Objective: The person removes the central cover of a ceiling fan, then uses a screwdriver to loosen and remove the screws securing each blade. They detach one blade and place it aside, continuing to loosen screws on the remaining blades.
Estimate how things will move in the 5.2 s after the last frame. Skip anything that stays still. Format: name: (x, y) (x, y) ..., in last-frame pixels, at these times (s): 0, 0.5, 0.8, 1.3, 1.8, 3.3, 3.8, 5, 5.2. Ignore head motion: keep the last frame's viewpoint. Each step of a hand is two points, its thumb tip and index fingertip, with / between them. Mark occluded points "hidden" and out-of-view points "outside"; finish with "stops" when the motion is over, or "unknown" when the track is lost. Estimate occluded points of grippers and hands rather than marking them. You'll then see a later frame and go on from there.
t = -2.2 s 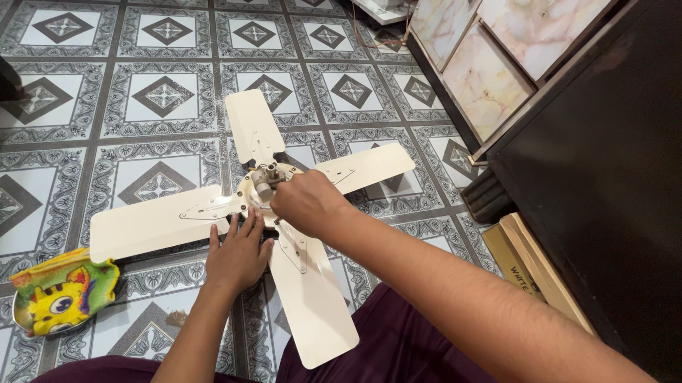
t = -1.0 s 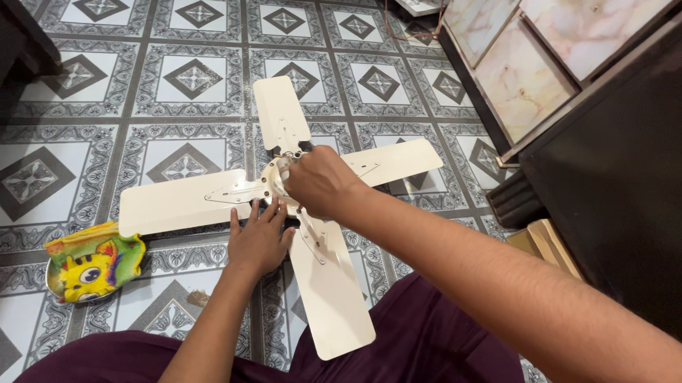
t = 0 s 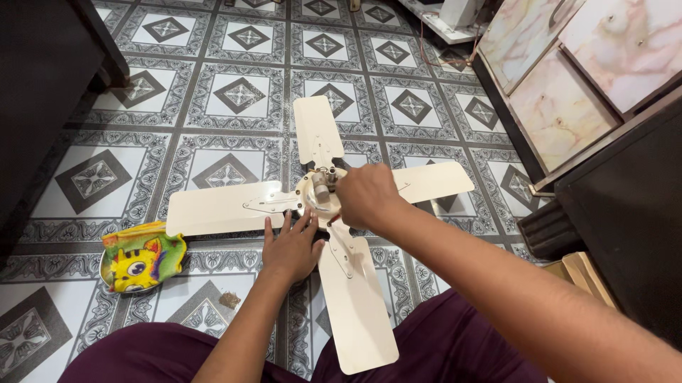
red screwdriver: (337, 216) (336, 214) (353, 210) (394, 205) (378, 200) (362, 198) (365, 195) (361, 196) (351, 195)
left hand: (320, 242)/(314, 215) (321, 242)/(315, 214) (321, 241)/(315, 214) (326, 229)/(325, 217) (325, 232)/(326, 221) (327, 233)/(329, 224) (326, 236)/(329, 225) (324, 233)/(308, 203) (324, 234)/(307, 202)
right hand: (349, 212)/(361, 203) (346, 199)/(374, 200) (358, 204)/(383, 206) (404, 211)/(407, 203) (386, 204)/(386, 195) (373, 183)/(374, 181) (383, 195)/(389, 193) (365, 195)/(374, 190) (358, 182)/(352, 184)

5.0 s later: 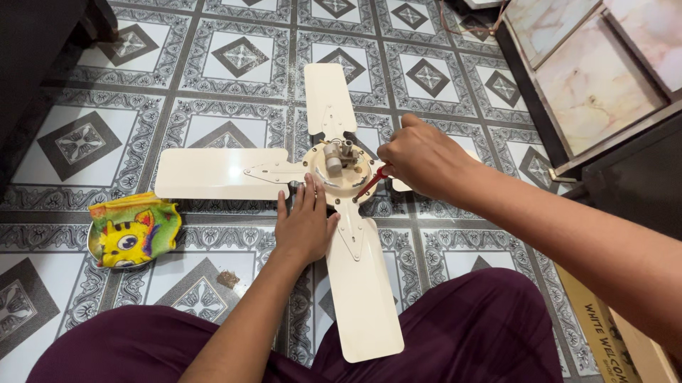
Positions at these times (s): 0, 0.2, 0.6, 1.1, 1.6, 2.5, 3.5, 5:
red screwdriver: (379, 174) (369, 174) (363, 186) (379, 182) (383, 196) (386, 180) (394, 180) (388, 173)
left hand: (335, 213)/(318, 182) (336, 214)/(318, 181) (336, 216)/(317, 182) (318, 191)/(327, 183) (306, 207)/(313, 195) (307, 209)/(314, 196) stops
right hand: (385, 174)/(394, 169) (378, 160)/(371, 162) (381, 180)/(368, 172) (396, 179)/(385, 171) (390, 185)/(398, 180) (390, 160)/(402, 154) (394, 161)/(415, 159) (401, 150)/(408, 146)

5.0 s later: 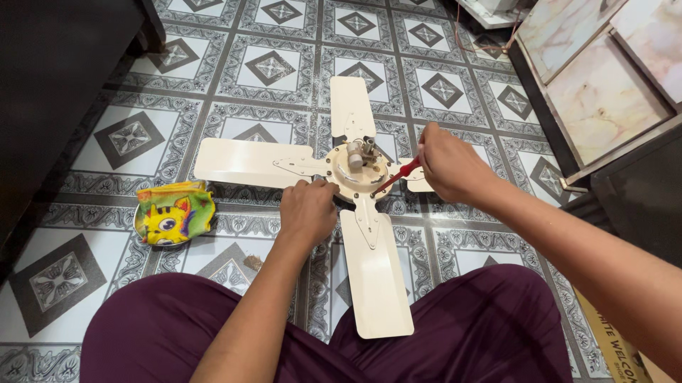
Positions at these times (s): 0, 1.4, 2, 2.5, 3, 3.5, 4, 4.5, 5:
right hand: (419, 149)/(425, 145) (441, 160)/(421, 155) (418, 153)/(425, 154) (419, 167)/(417, 161) (413, 154)/(423, 141) (417, 163)/(402, 147) (419, 159)/(425, 144) (416, 162)/(411, 145) (412, 163)/(417, 144)

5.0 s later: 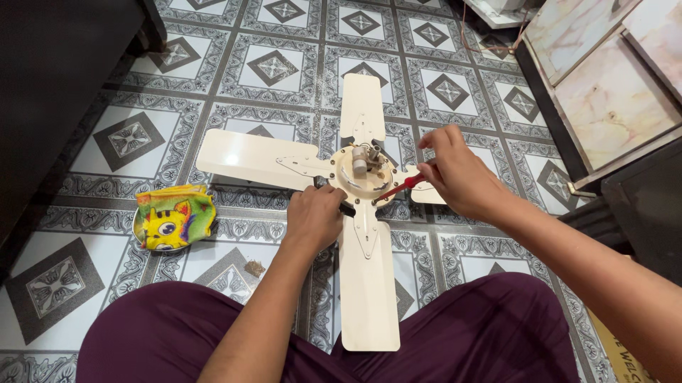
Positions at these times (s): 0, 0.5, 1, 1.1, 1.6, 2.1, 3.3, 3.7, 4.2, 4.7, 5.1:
right hand: (420, 166)/(425, 148) (419, 168)/(435, 177) (436, 176)/(426, 163) (432, 174)/(427, 162) (419, 165)/(437, 173) (427, 161)/(422, 144) (425, 160)/(429, 157) (434, 176)/(422, 166) (433, 169)/(425, 161) (424, 173)/(419, 158) (425, 170)/(428, 168)

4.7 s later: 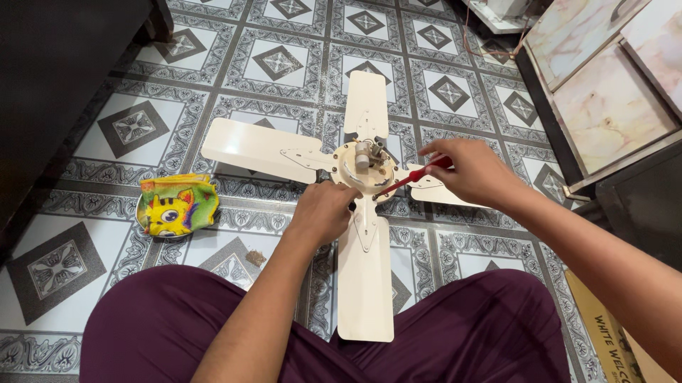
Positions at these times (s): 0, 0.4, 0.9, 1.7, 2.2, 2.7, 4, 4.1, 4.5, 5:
red screwdriver: (416, 176) (416, 180) (419, 186) (416, 190) (416, 198) (421, 201) (434, 248) stops
small dark screw: (375, 198) (375, 197) (375, 197) (374, 199) (374, 201) (375, 202) hidden hidden hidden (389, 203)
right hand: (430, 170)/(425, 155) (430, 167)/(433, 166) (427, 170)/(440, 173) (417, 181)/(432, 188) (420, 205)/(431, 197) (424, 205)/(427, 201) (404, 208)/(403, 200) (396, 205)/(397, 192) (383, 203)/(389, 195) (391, 204)/(393, 200)

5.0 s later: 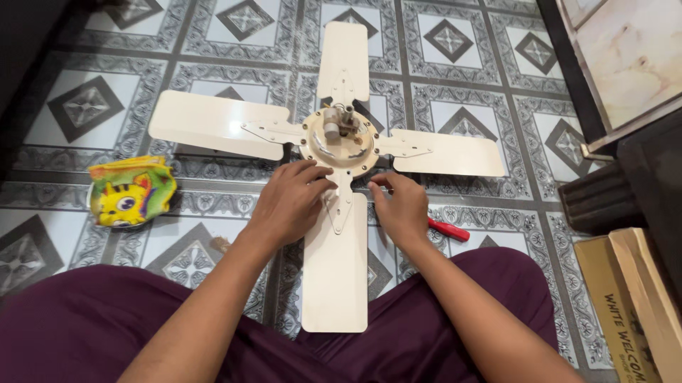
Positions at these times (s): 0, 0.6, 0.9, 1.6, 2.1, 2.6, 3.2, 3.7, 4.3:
red screwdriver: (433, 223) (433, 223) (433, 223) (433, 223) (433, 223) (433, 223) (433, 223) (427, 220) (420, 216)
yellow-green cartoon cloth: (131, 191) (128, 200) (177, 197) (238, 260) stops
small steel bowl: hidden hidden (131, 209) (131, 209) (146, 207) (165, 201) (156, 199) stops
small dark screw: (370, 184) (258, 184) (272, 196) (225, 188) (174, 195) (176, 196) hidden hidden (160, 209)
left hand: (319, 199)/(333, 186) (195, 200)/(169, 181) (180, 167)/(175, 168) (215, 177)/(220, 167) (146, 192)/(158, 177) (126, 204)/(128, 199) (121, 181)/(134, 164) (186, 163)/(202, 153) (311, 204)/(321, 192)
right hand: (372, 185)/(375, 180) (265, 186)/(269, 181) (277, 196)/(283, 190) (233, 190)/(238, 187) (182, 192)/(186, 192) (184, 192)/(190, 191) (207, 183)/(209, 177) (320, 187)/(316, 183) (429, 217)/(431, 198)

